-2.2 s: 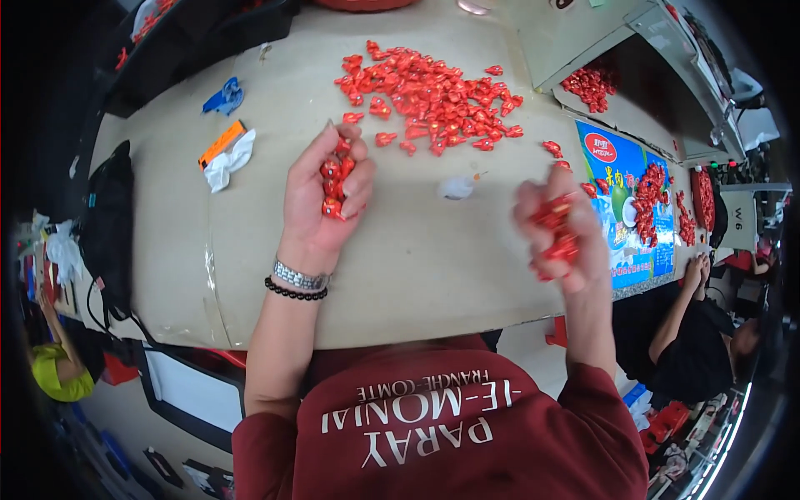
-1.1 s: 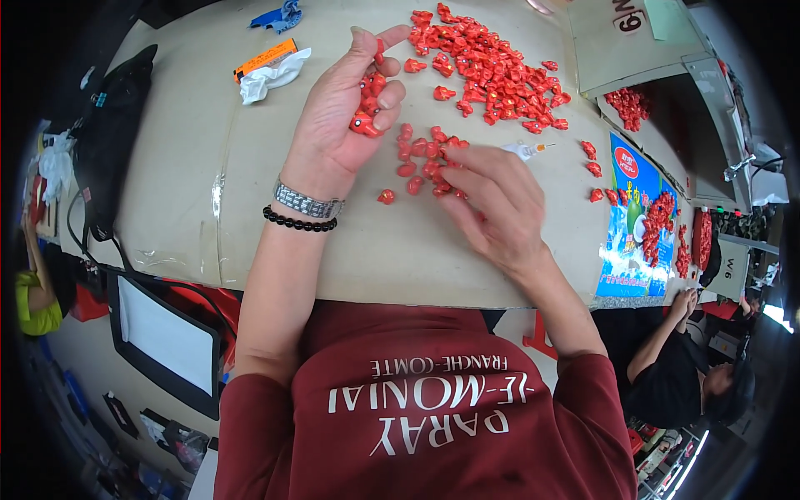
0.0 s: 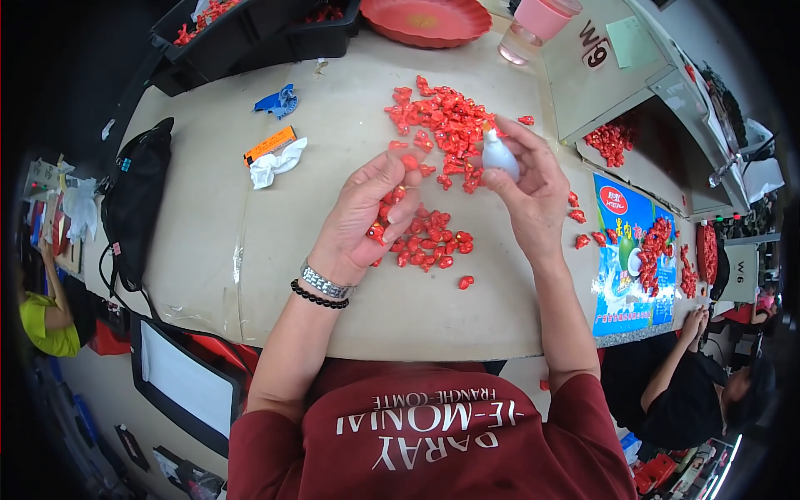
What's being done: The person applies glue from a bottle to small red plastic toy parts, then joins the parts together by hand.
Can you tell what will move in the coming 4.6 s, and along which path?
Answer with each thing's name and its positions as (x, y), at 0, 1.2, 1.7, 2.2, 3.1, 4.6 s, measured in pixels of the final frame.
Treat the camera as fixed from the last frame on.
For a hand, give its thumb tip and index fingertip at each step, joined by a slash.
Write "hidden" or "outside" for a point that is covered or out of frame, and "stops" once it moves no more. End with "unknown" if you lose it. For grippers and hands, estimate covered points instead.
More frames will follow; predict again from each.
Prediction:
small white glue bottle: (499, 155) (489, 196) (489, 196) (500, 194) (499, 196) (510, 259)
handful of red toy bodies: (388, 212) (408, 233) (406, 233) (405, 231) (401, 234) (384, 212)
red plastic toy body: (410, 162) (425, 186) (423, 185) (427, 179) (429, 181) (403, 155)
left hand: (393, 153)/(415, 158) (404, 163)/(435, 199) (402, 165)/(432, 201) (411, 165)/(429, 187) (415, 173)/(431, 173) (382, 152)/(406, 154)
right hand: (488, 174)/(502, 123) (488, 206)/(498, 192) (489, 205)/(499, 192) (500, 203)/(512, 195) (498, 204)/(509, 196) (486, 273)/(483, 261)

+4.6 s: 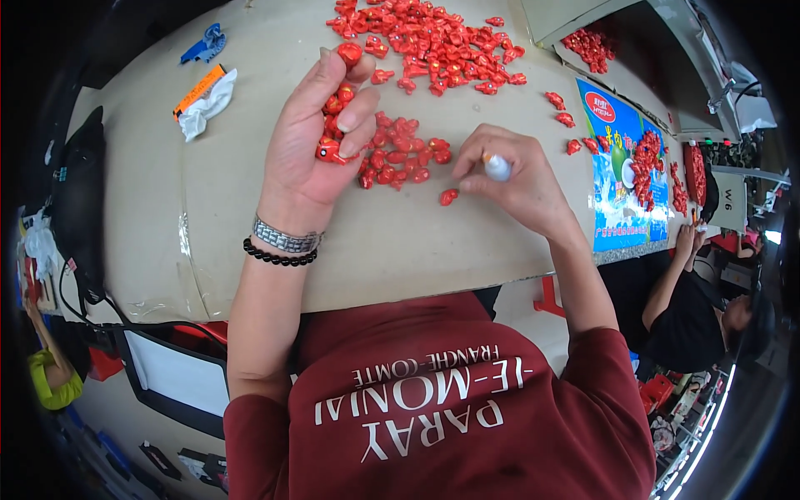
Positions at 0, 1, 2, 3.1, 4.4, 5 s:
small white glue bottle: (498, 166) (502, 73) (487, 104) (483, 119) (475, 110) (465, 115)
handful of red toy bodies: (334, 125) (363, 146) (390, 172) (368, 129) (379, 170) (377, 172)
red plastic toy body: (349, 54) (392, 63) (419, 78) (420, 91) (429, 83) (439, 81)
red plastic toy head: (449, 196) (472, 57) (430, 87) (426, 106) (429, 104) (432, 94)
left hand: (322, 55)/(352, 52) (373, 78)/(392, 85) (401, 91)/(409, 99) (406, 104)/(407, 112) (394, 89)/(398, 110) (395, 95)/(396, 106)
right hand: (469, 186)/(465, 172) (485, 53)/(465, 47) (433, 98)/(449, 95) (426, 123)/(443, 119) (420, 121)/(433, 103) (419, 114)/(435, 100)

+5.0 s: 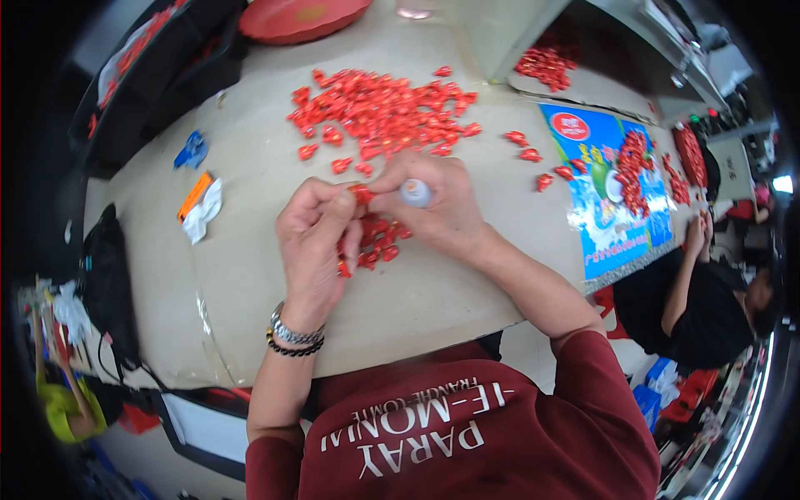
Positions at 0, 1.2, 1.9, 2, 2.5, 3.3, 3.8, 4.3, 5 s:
small white glue bottle: (415, 192) (466, 121) (458, 150) (457, 157) (429, 188) (424, 191) (426, 192) (426, 193) (422, 202)
handful of red toy bodies: (345, 262) (328, 251) (332, 250) (334, 248) (342, 251) (341, 253) (336, 259) stops
red plastic toy body: (358, 194) hidden (554, 150) stops
red plastic toy head: (366, 196) hidden hidden hidden (558, 152) stops
red plastic toy body: hidden (341, 187) (347, 179) (352, 180) (358, 189) stops
left hand: (347, 191)/(352, 199) (323, 181)/(352, 159) (328, 180)/(349, 160) (329, 180)/(354, 163) (333, 184)/(364, 185) (332, 185)/(361, 187) (336, 188)/(349, 177) stops
right hand: (373, 202)/(385, 186) (449, 134)/(442, 87) (465, 151)/(471, 130) (464, 158)/(471, 139) (422, 207)/(435, 192) (416, 210)/(428, 192) (416, 214)/(431, 197) (416, 217)/(434, 199) (413, 227)/(432, 208)

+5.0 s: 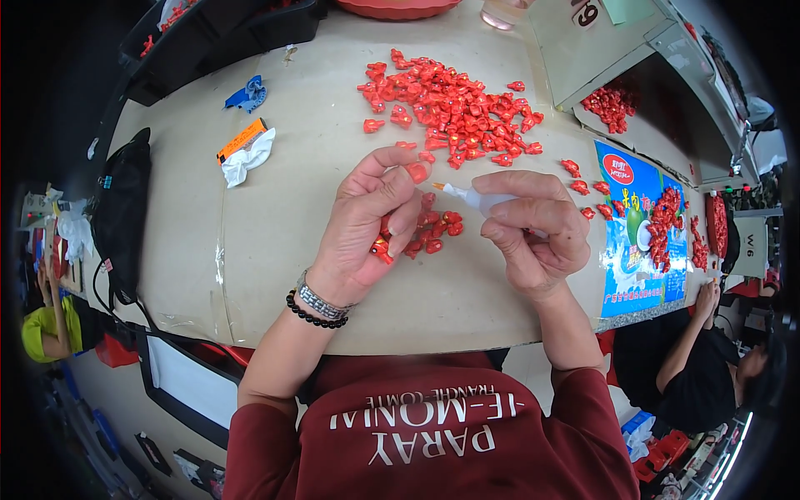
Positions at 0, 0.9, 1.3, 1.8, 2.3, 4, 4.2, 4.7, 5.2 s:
small white glue bottle: (491, 203) (488, 201) (542, 161) (517, 151) (490, 219) (506, 161) (507, 166) (513, 170) (506, 174)
handful of red toy bodies: (384, 241) (382, 241) (375, 230) (353, 203) (355, 209) (391, 237) (391, 242) (397, 246) (400, 251)
red plastic toy body: (418, 172) (416, 172) (405, 162) (368, 127) (374, 125) (432, 171) (435, 173) stops
red plastic toy head: (454, 229) (454, 229) (454, 229) (454, 229) (451, 231) (477, 165) (469, 172) (467, 176) (453, 175)
left hand: (403, 170)/(412, 156) (402, 167)/(410, 156) (391, 163)/(400, 145) (340, 130)/(369, 127) (341, 135)/(366, 134) (408, 170)/(429, 164) (411, 172)/(431, 164) (422, 175)/(434, 164) (425, 178)/(433, 168)
right hand: (475, 225)/(502, 211) (473, 222)/(497, 209) (528, 164)/(551, 144) (479, 170)/(489, 156) (473, 232)/(463, 215) (472, 165)/(481, 153) (472, 174)/(477, 157) (475, 176)/(477, 165) (465, 174)/(466, 160)

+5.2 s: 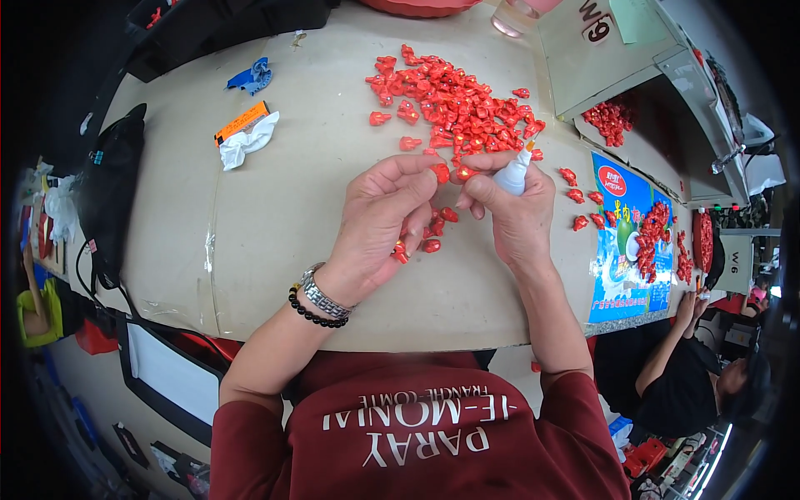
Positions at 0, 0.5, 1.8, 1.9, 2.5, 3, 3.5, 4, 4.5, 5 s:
small white glue bottle: (511, 177) (514, 191) (491, 208) (491, 209) (579, 158) (599, 172) (479, 124) (514, 162) (496, 190) (488, 190)
handful of red toy bodies: (401, 246) (407, 248) (399, 205) (399, 206) (365, 203) (370, 220) (370, 233) (385, 232) stops
red plastic toy body: (439, 174) (442, 176) (437, 188) (436, 188) hidden hidden (580, 174) stops
red plastic toy head: (464, 174) (460, 177) (449, 189) (449, 189) hidden hidden (583, 182) stops
red plastic toy body: hidden hidden hidden hidden (390, 167) (395, 160) (389, 164) (416, 168) (419, 170) (421, 174)
left hand: (433, 175)/(439, 166) (436, 180)/(436, 174) (435, 191)/(435, 199) (436, 191)/(436, 198) (376, 163)/(398, 137) (378, 146)/(409, 148) (369, 146)/(400, 156) (391, 145)/(414, 168) (394, 150)/(419, 173) (398, 152)/(420, 179)
right hand: (471, 174)/(472, 160) (466, 184)/(474, 178) (440, 201)/(458, 196) (439, 200)/(458, 195) (555, 146)/(558, 150) (589, 174)/(593, 174) (462, 150)/(482, 108) (499, 168)/(517, 143) (493, 200)/(507, 186) (481, 203)/(498, 188)

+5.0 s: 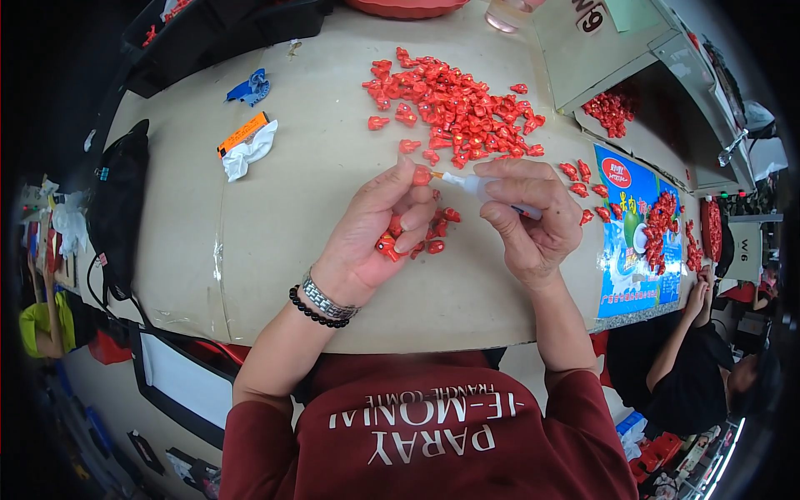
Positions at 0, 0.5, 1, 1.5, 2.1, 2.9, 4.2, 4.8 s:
small white glue bottle: (486, 189) (489, 187) (490, 189) (489, 191) (489, 195) (487, 195) (526, 169) (516, 184)
red plastic toy body: (421, 176) (420, 173) (418, 169) (418, 168) (419, 172) (422, 179) (406, 152) (416, 159)
left hand: (397, 156)/(420, 181) (398, 155)/(418, 175) (393, 150)/(412, 169) (392, 152)/(413, 166) (390, 148)/(419, 178) (397, 154)/(430, 182) (375, 141)/(401, 158) (387, 149)/(418, 165)
right hand: (481, 202)/(496, 187) (484, 200)/(502, 183) (483, 202)/(501, 188) (480, 207)/(500, 193) (484, 207)/(502, 191) (479, 212)/(501, 194) (502, 178)/(509, 162) (476, 196)/(472, 184)

